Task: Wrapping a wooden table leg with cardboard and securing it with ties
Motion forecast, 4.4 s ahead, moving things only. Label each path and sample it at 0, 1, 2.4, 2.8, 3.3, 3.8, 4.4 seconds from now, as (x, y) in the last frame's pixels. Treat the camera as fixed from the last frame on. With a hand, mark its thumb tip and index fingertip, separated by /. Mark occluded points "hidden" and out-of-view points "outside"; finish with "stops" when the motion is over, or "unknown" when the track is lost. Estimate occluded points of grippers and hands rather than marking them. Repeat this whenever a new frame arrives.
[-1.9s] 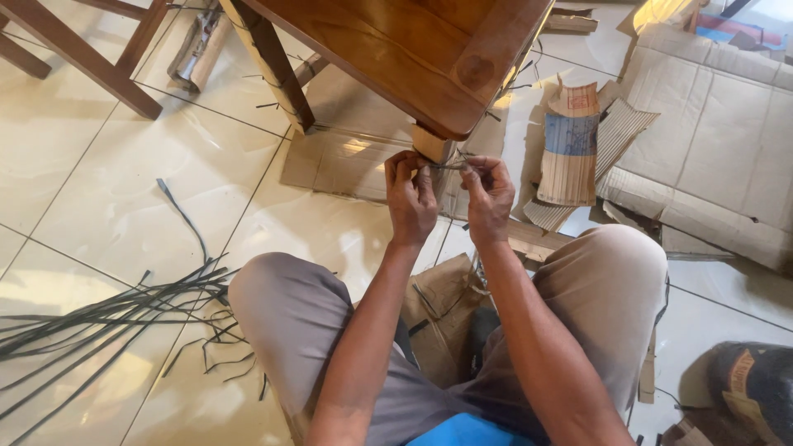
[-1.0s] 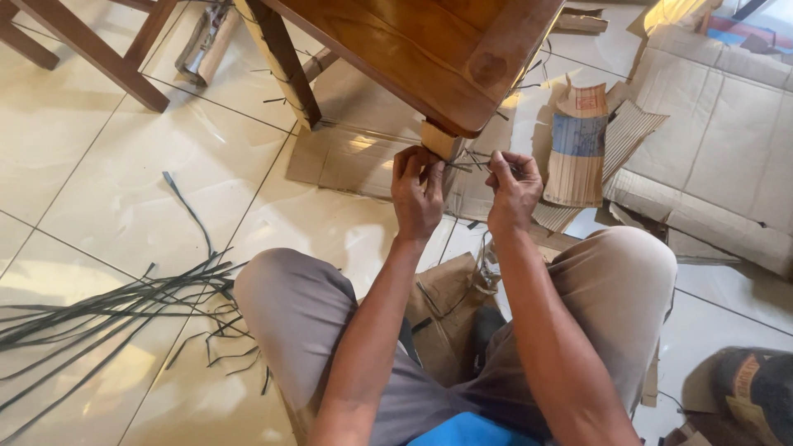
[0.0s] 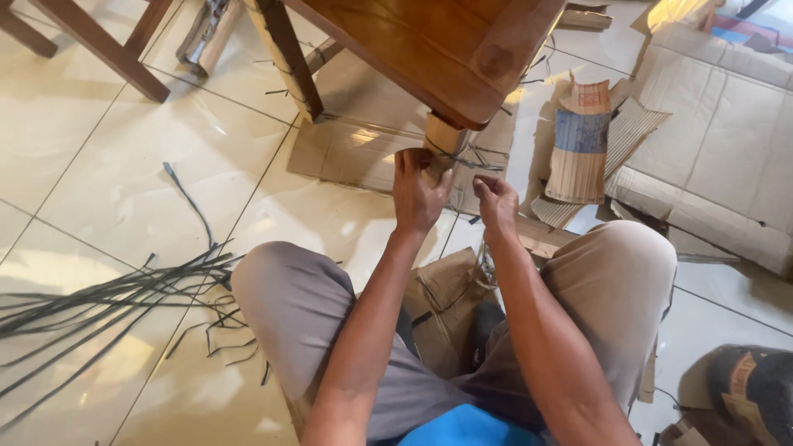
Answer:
dark green plastic tie: hidden (307, 301) (279, 250) (315, 245) (358, 228) (504, 200) (456, 168)
left hand: (452, 173)/(432, 162) (289, 304)/(292, 296) (234, 253)/(233, 255) (254, 240)/(258, 239) (320, 222)/(332, 219) (356, 190)/(351, 184) (421, 126)/(430, 141)
right hand: (475, 182)/(478, 177) (338, 253)/(339, 252) (303, 242)/(306, 251) (337, 239)/(344, 243) (381, 228)/(388, 234) (516, 194)/(519, 203) (452, 167)/(453, 166)

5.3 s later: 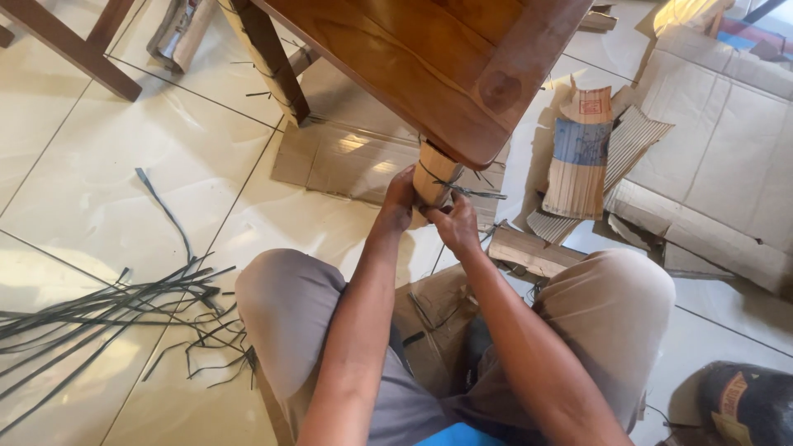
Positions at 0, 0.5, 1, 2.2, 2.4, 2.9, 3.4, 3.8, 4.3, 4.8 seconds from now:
dark green plastic tie: (430, 208) (390, 176) (392, 206) (406, 169) (405, 179) (427, 206) stops
left hand: (421, 166)/(432, 165) (406, 174)/(406, 184) (414, 202)/(413, 210) (407, 166)/(405, 167) (405, 175)/(408, 182) (404, 198)/(406, 200) (413, 201)/(415, 203) (423, 206)/(424, 211) (436, 221)/(433, 220) (435, 224)/(432, 219)
right hand: (425, 212)/(435, 193) (424, 213)/(441, 196) (432, 216)/(460, 199) (459, 171)/(456, 159) (461, 185)/(462, 175) (455, 207)/(457, 208) (439, 218)/(438, 217) (430, 227)/(429, 221) (422, 255)/(420, 254) (427, 214)/(431, 209)

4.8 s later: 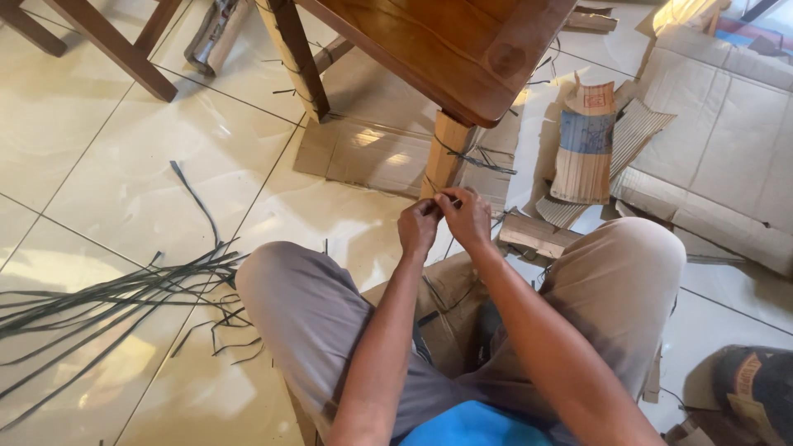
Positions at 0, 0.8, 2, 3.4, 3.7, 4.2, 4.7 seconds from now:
left hand: (445, 207)/(443, 204) (432, 205)/(431, 204) (438, 192)/(438, 194) (434, 196)/(431, 198) (444, 205)/(444, 204) (428, 194)/(426, 194) (426, 197)/(431, 195)
right hand: (438, 196)/(442, 193) (448, 201)/(451, 201) (448, 198)/(448, 200) (465, 188)/(464, 191) (460, 183)/(458, 182) (461, 195)/(461, 191) (458, 210)/(457, 209)

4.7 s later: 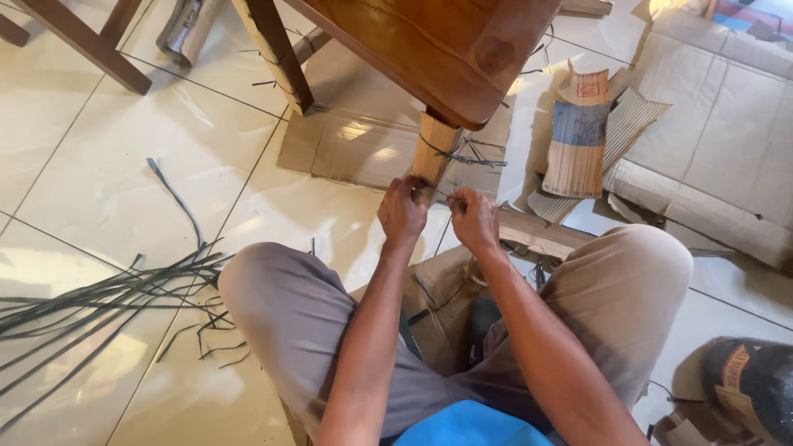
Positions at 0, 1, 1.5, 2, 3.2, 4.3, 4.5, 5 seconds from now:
left hand: (418, 192)/(423, 190) (441, 203)/(438, 195) (440, 204)/(441, 198) (436, 207)/(438, 201) (434, 188)/(432, 191) (433, 184)/(430, 184) stops
right hand: (451, 204)/(449, 204) (434, 205)/(436, 211) (434, 195)/(441, 192) (444, 195)/(445, 194) (438, 188)/(441, 188) (438, 185)/(436, 182) (439, 183)/(444, 180) (441, 182)/(436, 180)

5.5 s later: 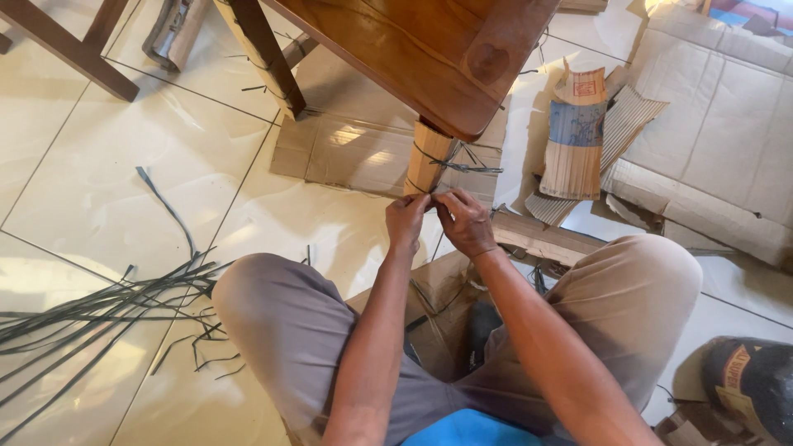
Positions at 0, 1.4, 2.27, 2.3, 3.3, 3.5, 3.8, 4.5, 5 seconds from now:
dark green plastic tie: (426, 193) (427, 196) (434, 199) (434, 199) (435, 200) (438, 200) (429, 206) (441, 209) (441, 209)
left hand: (431, 195)/(427, 196) (427, 205)/(427, 202) (428, 203)/(428, 200) (428, 203)/(428, 200) (432, 205)/(432, 204) (433, 204)/(432, 205) (430, 214)/(427, 211) (429, 242)/(426, 240) (376, 271)/(373, 268)
right hand: (436, 199)/(433, 201) (436, 203)/(434, 200) (446, 199)/(447, 200) (446, 200)/(447, 200) (449, 201)/(452, 205) (452, 203)/(455, 205) (439, 224)/(444, 225) (438, 264)/(438, 263) (387, 292)/(388, 289)

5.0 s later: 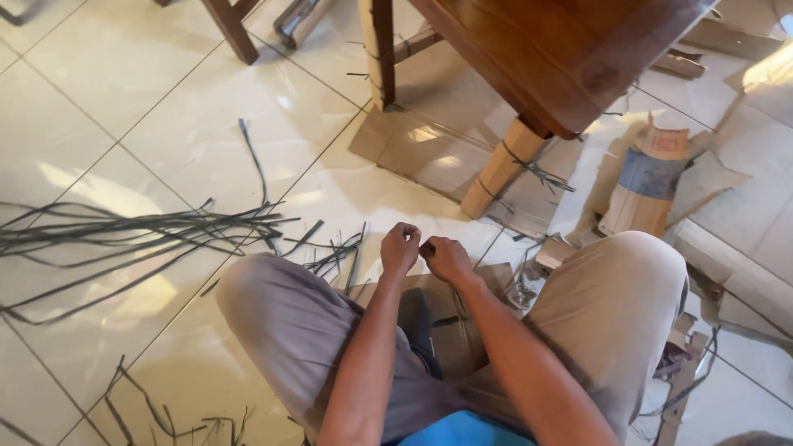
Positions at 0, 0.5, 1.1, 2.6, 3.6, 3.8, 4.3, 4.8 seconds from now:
dark green plastic tie: (357, 254) (357, 254) (348, 259) (378, 230) (537, 228) (531, 212) (476, 159) (459, 183)
left hand: (418, 234)/(415, 233) (352, 279)/(352, 275) (344, 288)/(343, 287) (364, 222)/(362, 221) (463, 185)/(465, 181) (468, 176)/(473, 176) (484, 157)/(485, 166) (464, 172)/(462, 173)
right hand: (424, 252)/(424, 252) (367, 271)/(368, 274) (357, 270)/(360, 271) (379, 233)/(383, 237) (540, 236)/(535, 238) (536, 218)/(532, 216) (499, 197)/(497, 198) (505, 199)/(503, 194)

